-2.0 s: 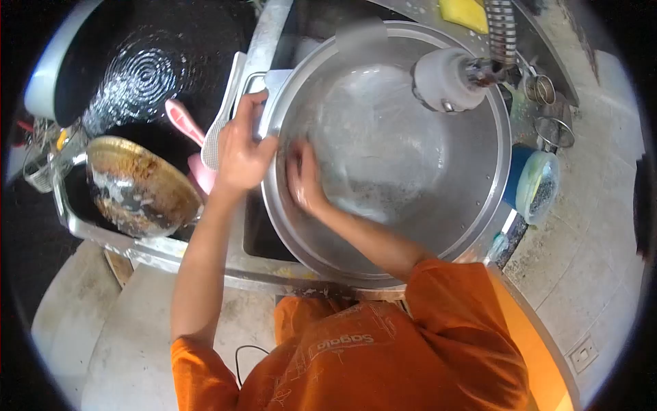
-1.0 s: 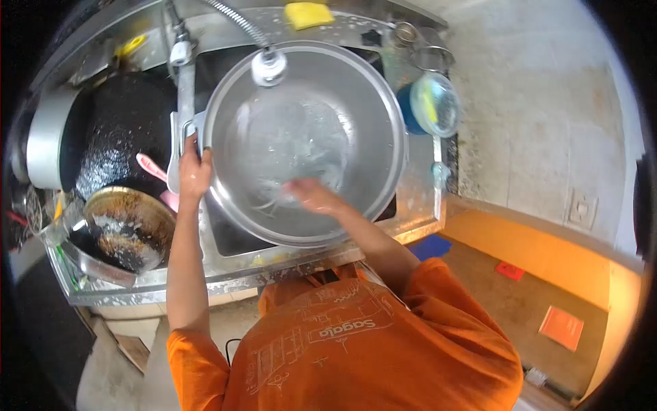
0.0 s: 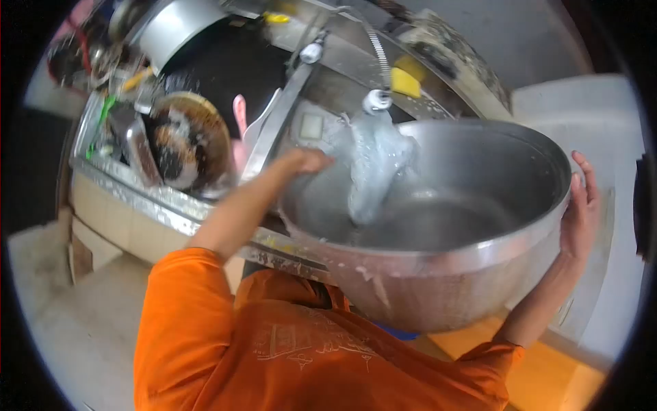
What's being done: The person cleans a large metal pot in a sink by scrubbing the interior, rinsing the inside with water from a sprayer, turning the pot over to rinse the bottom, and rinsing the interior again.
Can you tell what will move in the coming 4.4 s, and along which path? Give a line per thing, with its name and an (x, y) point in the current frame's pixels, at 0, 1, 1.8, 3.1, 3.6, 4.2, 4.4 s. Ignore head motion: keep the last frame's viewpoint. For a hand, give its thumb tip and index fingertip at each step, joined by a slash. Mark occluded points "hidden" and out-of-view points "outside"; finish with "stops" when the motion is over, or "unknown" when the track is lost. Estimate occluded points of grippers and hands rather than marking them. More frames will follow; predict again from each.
large metal pot: (431, 216) (413, 219) (360, 178) stops
white faucet sprayer with flexible hose: (378, 102) (378, 102) (378, 102) (306, 114) (292, 121) (374, 129) (415, 114)
left hand: (335, 166)/(329, 164) (326, 161)/(314, 143) (286, 140)/(280, 116) (309, 117)/(312, 104) (301, 143)/(303, 119) (320, 241)/(317, 231) (374, 257)/(375, 249)
right hand: (573, 176)/(569, 157) (545, 254)/(553, 241) (419, 213)/(420, 211) (314, 104)/(321, 102) (288, 104)/(299, 112) (363, 114)/(371, 119) (404, 95)/(406, 99)

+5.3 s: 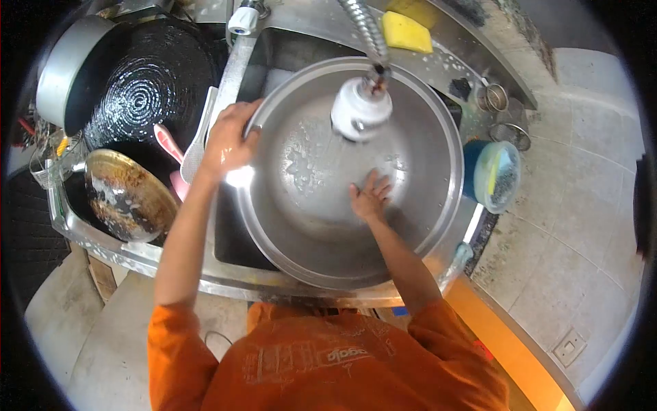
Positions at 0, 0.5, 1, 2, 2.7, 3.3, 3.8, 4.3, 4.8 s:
large metal pot: (349, 173) (335, 168) (330, 166) (336, 191) (352, 184) (352, 184) (351, 176) (343, 178) (338, 182)
white faucet sprayer with flexible hose: (361, 109) (361, 109) (361, 109) (361, 109) (312, 178) (405, 83) (365, 91) stops
left hand: (255, 127)/(261, 100) (249, 132)/(257, 105) (248, 128)/(257, 104) (263, 143)/(272, 115) (311, 275)/(304, 260) (442, 118)/(444, 96) (271, 125)/(266, 101) stops
right hand: (354, 168)/(375, 152) (351, 158)/(355, 149) (324, 134)/(337, 115) (381, 114)/(357, 102) (283, 158)/(303, 152) (382, 86)/(390, 70) (357, 180)/(380, 166) (373, 210)/(372, 199) (381, 234)/(385, 230)

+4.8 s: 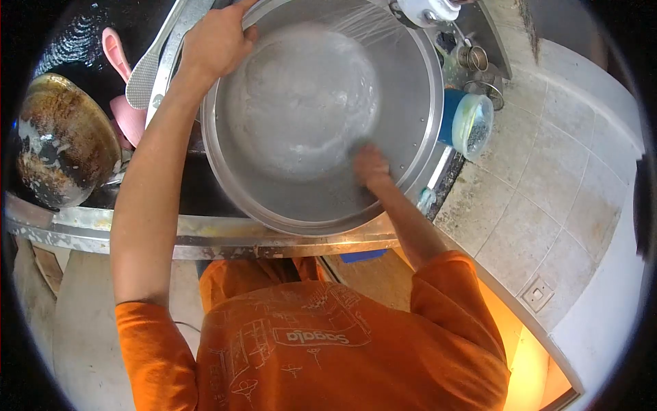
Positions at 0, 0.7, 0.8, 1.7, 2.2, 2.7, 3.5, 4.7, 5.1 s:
large metal pot: (321, 108) (321, 93) (321, 94) (333, 96) (352, 122) (338, 114) (470, 192) (350, 127) (337, 113)
left hand: (252, 27)/(254, 1) (252, 27)/(257, 2) (252, 31)/(256, 5) (255, 29)/(260, 4) (223, 76)/(205, 51) (219, 53)/(205, 45) (334, 175)/(331, 168) (204, 76)/(177, 65) (226, 88)/(201, 74)
right hand: (350, 173)/(352, 170) (232, 114)/(232, 92) (268, 144)/(259, 126) (254, 103)/(262, 80) (246, 167)/(242, 154) (420, 151)/(419, 157) unknown

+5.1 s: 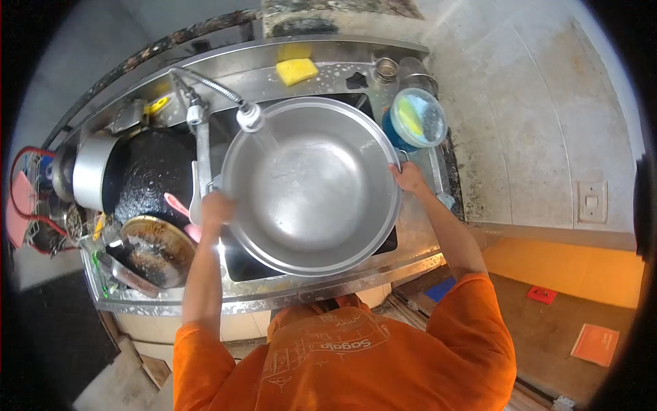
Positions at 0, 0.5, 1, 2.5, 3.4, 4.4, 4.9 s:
large metal pot: (310, 186) (303, 185) (303, 185) (287, 179) (273, 182) (306, 187) (306, 187)
white faucet sprayer with flexible hose: (250, 117) (240, 128) (215, 189) (255, 111) (255, 111) (227, 182) (281, 88)
left hand: (237, 204)/(224, 202) (222, 177)/(216, 172) (234, 207)/(227, 188) (222, 195)/(216, 173) (221, 195)/(217, 175) (271, 212)/(275, 210) (370, 142)/(354, 128)
right hand: (390, 167)/(397, 173) (224, 128)/(238, 115) (197, 184)/(210, 176) (315, 182)/(325, 164) (309, 177)/(306, 162) (211, 174)/(227, 172) (260, 101)/(259, 95)

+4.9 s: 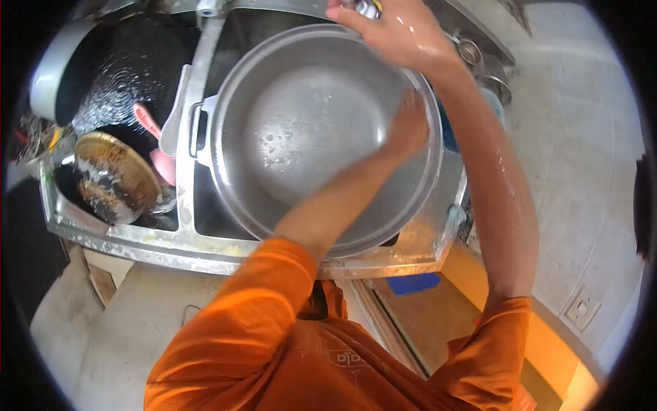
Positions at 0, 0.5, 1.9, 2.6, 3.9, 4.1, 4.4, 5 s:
white faucet sprayer with flexible hose: (364, 8) (318, 30) (305, 26) (204, 122) outside (329, 23) (311, 23) (311, 23)
left hand: (425, 125)/(414, 100) (228, 91)/(227, 86) (216, 143)/(205, 134) (283, 246)/(264, 223) (336, 31)/(334, 29) (227, 99)/(228, 77) (209, 137)/(204, 111) (217, 129)/(209, 115)
right hand: (339, 9)/(336, 0) (327, 127)/(345, 112) (287, 27)/(305, 14) (163, 106)/(197, 94) outside (348, 39)/(353, 31) (319, 103)/(338, 89) (274, 138)/(276, 119)

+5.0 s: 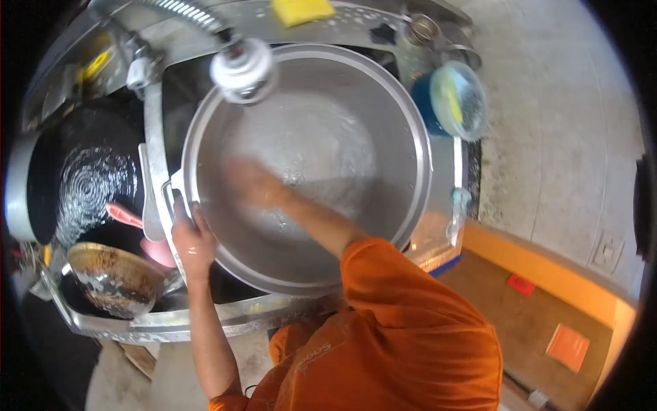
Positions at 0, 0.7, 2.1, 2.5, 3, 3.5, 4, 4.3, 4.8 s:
large metal pot: (306, 170) (311, 162) (570, 217) (506, 176) (413, 206) (404, 198) (404, 192) (408, 191) (405, 183)
white faucet sprayer with flexible hose: (243, 71) (243, 71) (243, 71) (243, 71) (243, 71) (243, 71) (243, 71) (243, 71) outside
left hand: (194, 205)/(180, 192) (197, 186)/(190, 181) (431, 173)/(467, 178) (371, 147)/(384, 143) (323, 180)/(317, 170) (343, 148)/(329, 138) (340, 142)/(325, 133) (253, 83)/(178, 71) outside
right hand: (255, 182)/(250, 162) (413, 154)/(423, 146) unknown

